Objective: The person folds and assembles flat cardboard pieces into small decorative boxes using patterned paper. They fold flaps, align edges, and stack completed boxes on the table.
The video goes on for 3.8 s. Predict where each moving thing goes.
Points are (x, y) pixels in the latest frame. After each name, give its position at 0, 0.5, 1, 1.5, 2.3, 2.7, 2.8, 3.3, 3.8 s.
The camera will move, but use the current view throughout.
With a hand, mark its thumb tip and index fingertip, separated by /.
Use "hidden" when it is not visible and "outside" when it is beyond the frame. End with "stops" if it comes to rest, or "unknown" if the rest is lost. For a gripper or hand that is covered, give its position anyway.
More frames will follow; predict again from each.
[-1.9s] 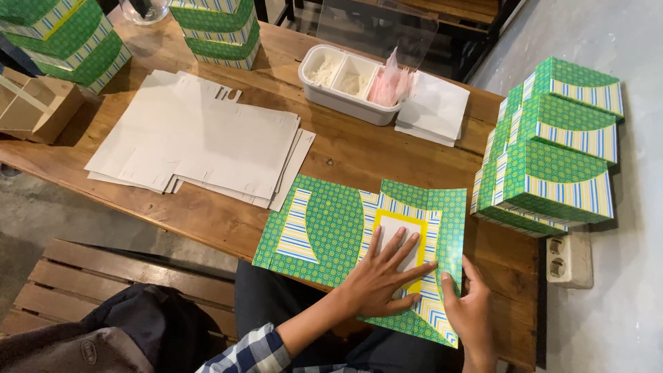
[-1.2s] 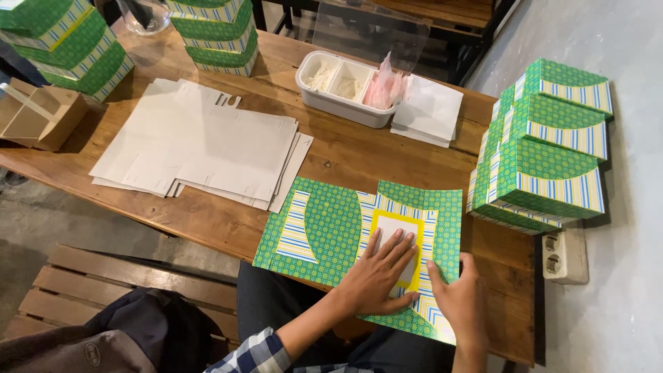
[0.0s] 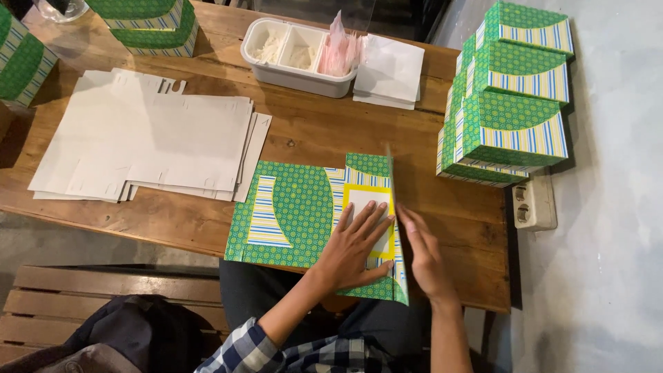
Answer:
left hand: (393, 266)/(393, 220) (372, 233)/(378, 199) (377, 235)/(379, 201) (376, 235)/(381, 204) (370, 233)/(378, 200) stops
right hand: (409, 222)/(392, 206) (371, 240)/(378, 206) (372, 265)/(385, 230) (380, 216)/(388, 189) (376, 258)/(390, 223) (374, 278)/(390, 242) (375, 269)/(391, 234) (380, 216)/(391, 189) (379, 241)/(390, 211)

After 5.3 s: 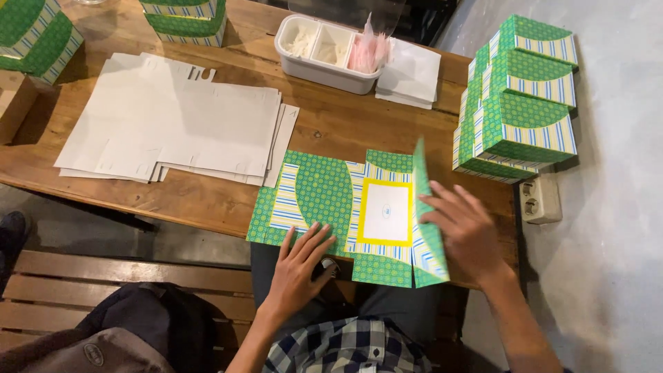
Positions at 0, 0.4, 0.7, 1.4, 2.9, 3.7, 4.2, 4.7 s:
green patterned cardboard box blank: (352, 210) (371, 212) (380, 174) (396, 169) (354, 189) (371, 179) (370, 188) (371, 191)
left hand: (336, 265)/(337, 238) (318, 235)/(326, 230) (350, 155)/(358, 159) (444, 184)/(477, 164) (389, 267)/(387, 237) (380, 230)/(387, 206) (362, 143)/(376, 99) (374, 107)/(379, 105)
right hand: (438, 218)/(420, 221) (467, 261)/(474, 232) (448, 244)/(467, 238) (376, 253)/(378, 245) (425, 243)/(425, 236) (421, 249)/(428, 240) (426, 259)/(430, 250) (428, 259)/(432, 250)

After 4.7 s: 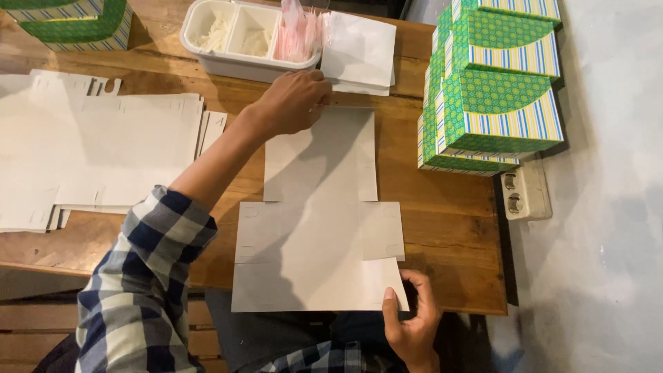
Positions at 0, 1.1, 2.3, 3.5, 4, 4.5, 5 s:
green patterned cardboard box blank: (319, 209) (307, 178) (317, 170) stops
left hand: (317, 104)/(324, 100) (345, 278)/(350, 243) (335, 261)/(338, 227) stops
right hand: (390, 290)/(396, 277) (346, 281)/(355, 248) (331, 290)/(344, 249) (343, 238)/(349, 206) (343, 282)/(348, 247) (339, 292)/(347, 256) (334, 257)/(345, 224)

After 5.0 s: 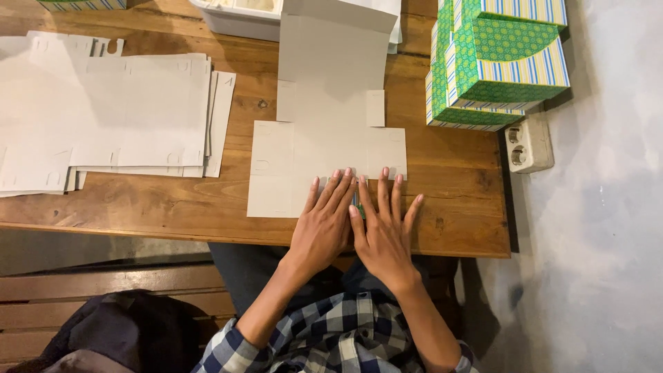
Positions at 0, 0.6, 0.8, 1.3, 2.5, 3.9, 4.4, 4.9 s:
left hand: (348, 214)/(357, 181) (348, 214)/(355, 180) (349, 213)/(355, 180) (329, 207)/(324, 177) (327, 230)/(301, 183) (301, 205)/(293, 163) (297, 182)/(289, 162) (301, 212)/(290, 165)
right hand: (351, 208)/(360, 178) (354, 229)/(362, 198) (361, 238)/(365, 208) (354, 211)/(349, 184) (326, 214)/(353, 168) (312, 216)/(318, 181) stops

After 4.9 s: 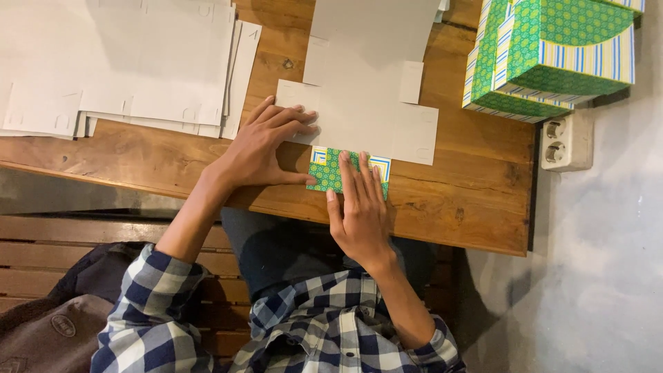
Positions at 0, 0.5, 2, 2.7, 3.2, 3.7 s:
green patterned cardboard box blank: (359, 93) (359, 93) (372, 118) stops
left hand: (319, 187)/(312, 135) (321, 175)/(314, 135) (307, 165)/(284, 160) (383, 204)/(393, 186) (393, 210)/(375, 199) (394, 203)/(390, 169)
right hand: (329, 192)/(339, 156) (329, 192)/(340, 156) (415, 192)/(428, 197) (423, 176)/(433, 202) (404, 200)/(401, 182) (401, 192)/(389, 181)

